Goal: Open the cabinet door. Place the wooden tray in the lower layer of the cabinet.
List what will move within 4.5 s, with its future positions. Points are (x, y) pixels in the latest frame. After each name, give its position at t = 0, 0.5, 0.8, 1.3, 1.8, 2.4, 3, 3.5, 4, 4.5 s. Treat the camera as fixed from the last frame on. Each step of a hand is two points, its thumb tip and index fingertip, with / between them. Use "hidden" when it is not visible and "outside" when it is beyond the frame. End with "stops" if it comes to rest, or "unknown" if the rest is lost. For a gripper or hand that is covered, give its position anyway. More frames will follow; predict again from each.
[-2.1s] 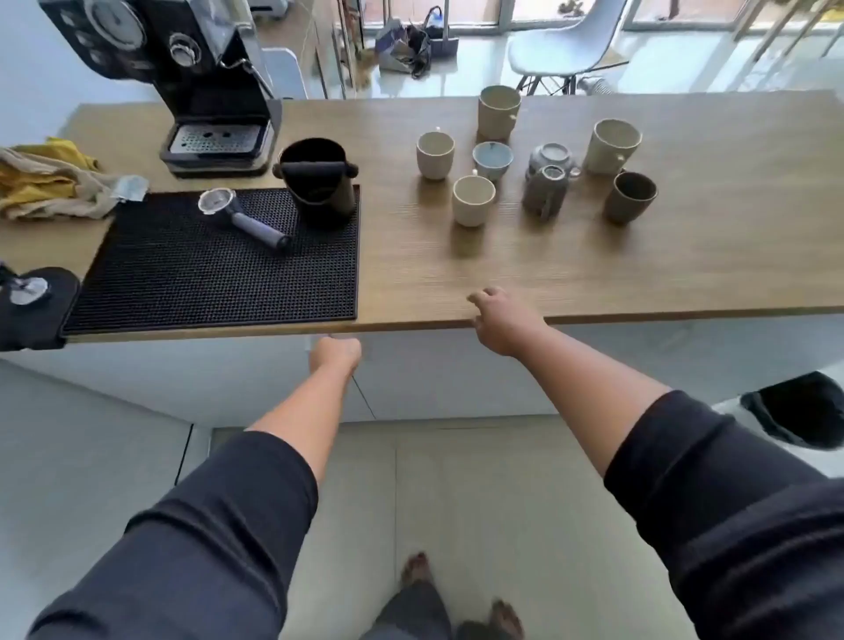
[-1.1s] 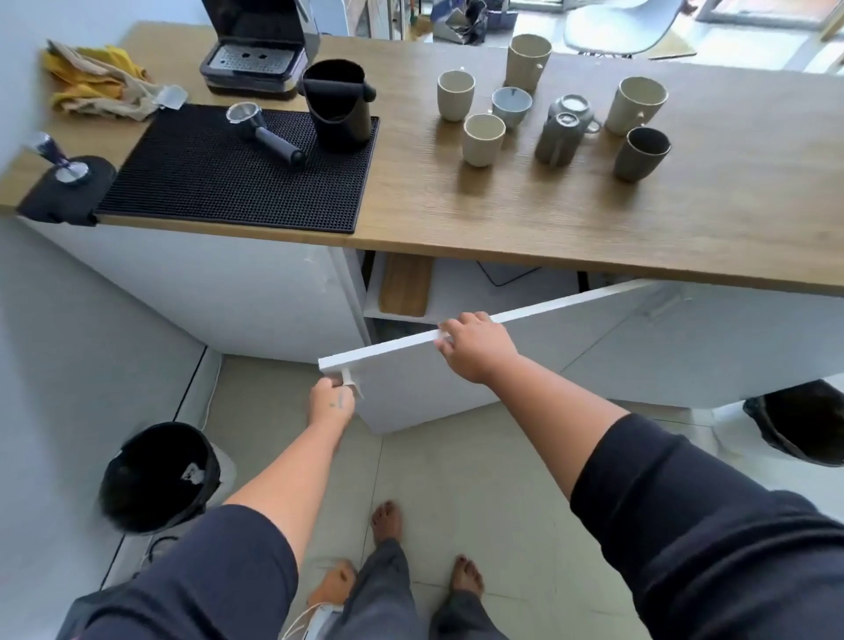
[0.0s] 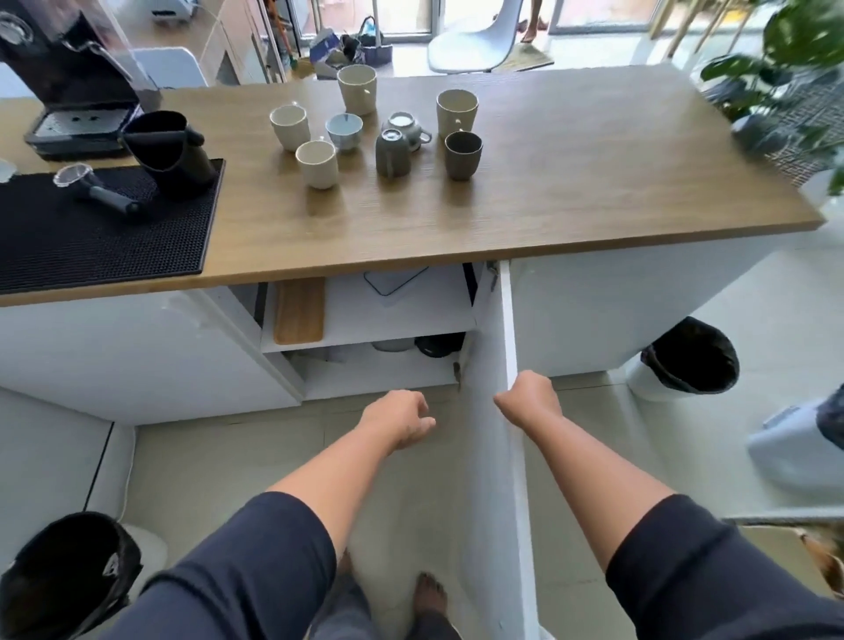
white cabinet door: (496, 442) (532, 427) (487, 351) stops
wooden tray: (299, 310) (299, 310) (299, 310) (299, 310) (299, 310) (299, 310) (303, 328) (314, 352) (329, 394) (359, 394)
left hand: (432, 415)/(425, 406) (347, 283)/(337, 290) (332, 267)/(328, 251) (319, 254)/(319, 239) (315, 256)/(314, 248) (312, 307)/(305, 295) (293, 336)/(284, 331) (298, 345)/(300, 344) (325, 411)/(330, 388) (350, 396)/(353, 392)
right hand: (513, 399)/(517, 400) (563, 382)/(571, 382) (468, 318)/(475, 296) (359, 261)/(363, 244) (359, 254)/(361, 244) (352, 299)/(348, 291) (332, 326)/(334, 318) (342, 351)/(344, 333) (372, 392)/(362, 374) (384, 394)/(380, 390)

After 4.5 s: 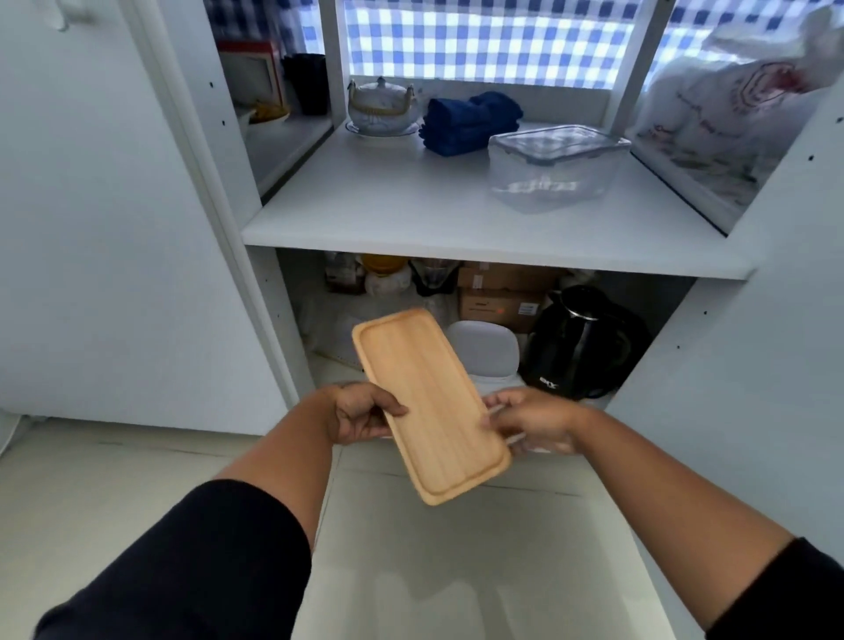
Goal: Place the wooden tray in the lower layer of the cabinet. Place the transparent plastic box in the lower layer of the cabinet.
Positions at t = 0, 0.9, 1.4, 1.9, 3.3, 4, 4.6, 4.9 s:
wooden tray: (430, 404) (459, 361) (465, 350) (464, 342) stops
transparent plastic box: (554, 165) (554, 165) (554, 165) (554, 165) (554, 165) (531, 167) (438, 325) (442, 350)
left hand: (404, 415)/(411, 407) (427, 390)/(415, 377) (417, 367)/(417, 365) (426, 368)/(420, 361) (472, 127)/(486, 141) (479, 146)/(472, 160) (357, 301)/(366, 302) (381, 332)/(386, 331)
right hand: (481, 425)/(470, 416) (451, 390)/(450, 389) (468, 369)/(468, 366) (490, 362)/(493, 362) (626, 132)/(630, 121) (602, 141)/(599, 163) (509, 336)/(510, 330) (499, 357)/(497, 354)

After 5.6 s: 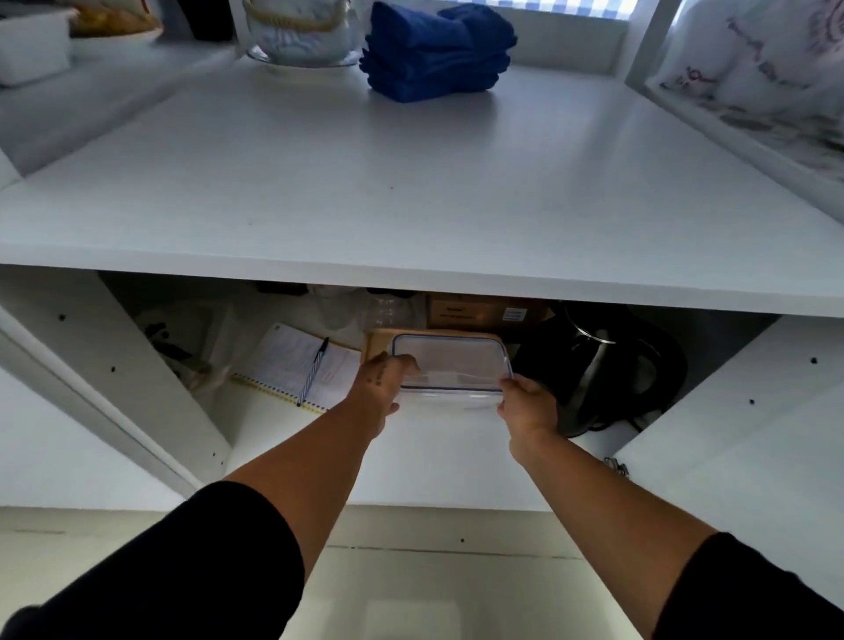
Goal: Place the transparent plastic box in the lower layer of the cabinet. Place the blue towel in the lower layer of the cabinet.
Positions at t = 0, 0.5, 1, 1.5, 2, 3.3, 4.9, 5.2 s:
transparent plastic box: (450, 368) (448, 350) (447, 350) (433, 355) stops
folded blue towel: (438, 51) (438, 51) (438, 51) (438, 51) (438, 51) (394, 97) (320, 443) (375, 374)
left hand: (416, 369)/(408, 363) (418, 348)/(415, 345) (397, 355)/(396, 353) (380, 353)/(383, 337) (357, 131)/(311, 95) (233, 19)/(273, 82) (315, 403)/(316, 421) (365, 359)/(333, 349)
right hand: (498, 377)/(499, 374) (490, 361)/(488, 355) (491, 375)/(482, 369) (494, 345)/(477, 351) (427, 117)/(440, 74) (384, 147)/(379, 112) (308, 472)/(336, 433) (410, 398)/(408, 379)

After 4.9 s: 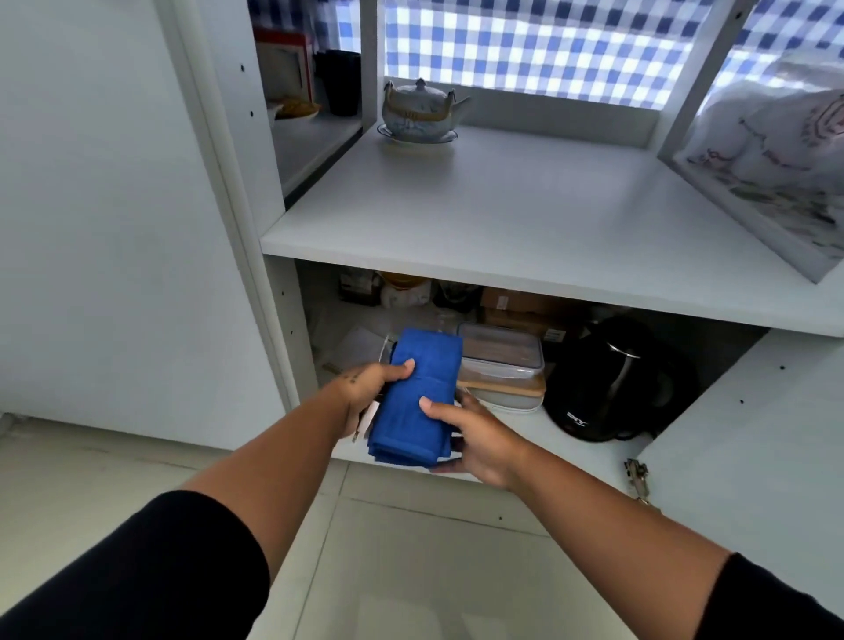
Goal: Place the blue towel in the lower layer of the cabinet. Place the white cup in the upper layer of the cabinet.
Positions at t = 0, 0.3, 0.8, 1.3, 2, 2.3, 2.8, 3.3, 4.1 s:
folded blue towel: (417, 396) (448, 360) (507, 335) (505, 344) (488, 331) stops
left hand: (419, 365)/(414, 381) (447, 345)/(415, 342) (490, 315)/(470, 329) (474, 333)/(467, 335) (469, 252)/(470, 244) (428, 206)/(396, 192) (432, 199)/(396, 174) (418, 188)/(390, 166) (400, 176)/(380, 187)
right hand: (417, 406)/(427, 391) (475, 379)/(473, 366) unknown

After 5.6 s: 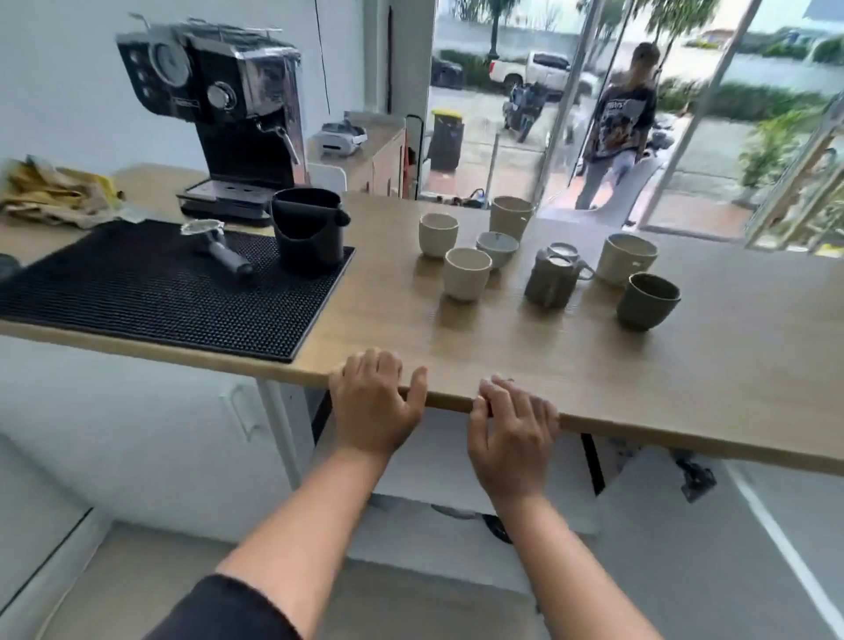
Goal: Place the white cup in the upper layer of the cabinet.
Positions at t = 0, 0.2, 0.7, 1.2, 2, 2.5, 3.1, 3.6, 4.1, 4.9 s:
white cup: (466, 273) (466, 273) (466, 273) (466, 273) (473, 281) (414, 283) (397, 272) stops
white cup: (438, 234) (438, 234) (438, 234) (438, 234) (438, 234) (438, 234) (436, 245) (451, 258) (457, 275) (458, 274)
left hand: (416, 369)/(392, 378) (417, 386)/(392, 392) (418, 400)/(398, 372) (410, 296)/(417, 304) (498, 280)/(470, 255) (405, 278)/(433, 270) (425, 272)/(378, 239) (419, 272)/(394, 253) (418, 274)/(379, 242) (435, 279)/(432, 285)
right hand: (484, 396)/(485, 386) (483, 425)/(486, 397) (501, 444)/(483, 393) (509, 311)/(494, 316) (535, 251)/(529, 258) (481, 216)/(474, 221) (434, 228)/(428, 227) (475, 255)/(473, 259) (470, 273)/(472, 288) (467, 283)/(472, 285)

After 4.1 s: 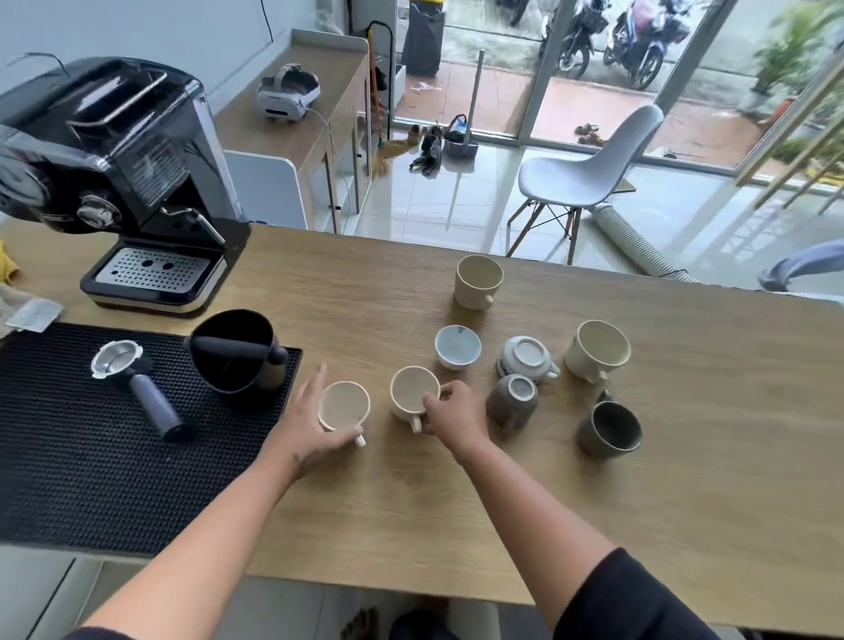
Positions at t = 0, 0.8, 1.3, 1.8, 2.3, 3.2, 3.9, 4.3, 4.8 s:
white cup: (343, 409) (344, 411) (356, 396) (356, 398) (361, 397) (345, 426) outside (365, 586) (371, 481)
white cup: (413, 393) (412, 405) (408, 398) (408, 397) (413, 399) (430, 432) outside (423, 579) (413, 473)
left hand: (366, 430)/(325, 364) (386, 425)/(383, 427) (358, 423)/(349, 425) (375, 420)/(371, 428) (392, 418)/(386, 422) (358, 457)/(360, 468) outside (367, 607)/(367, 631) (371, 480)/(371, 493)
right hand: (427, 395)/(431, 399) (421, 418)/(428, 412) (419, 402)/(427, 403) (399, 415)/(399, 435) (416, 409)/(411, 436) (430, 463)/(419, 465) outside (431, 600)/(420, 621) (424, 477)/(419, 489)

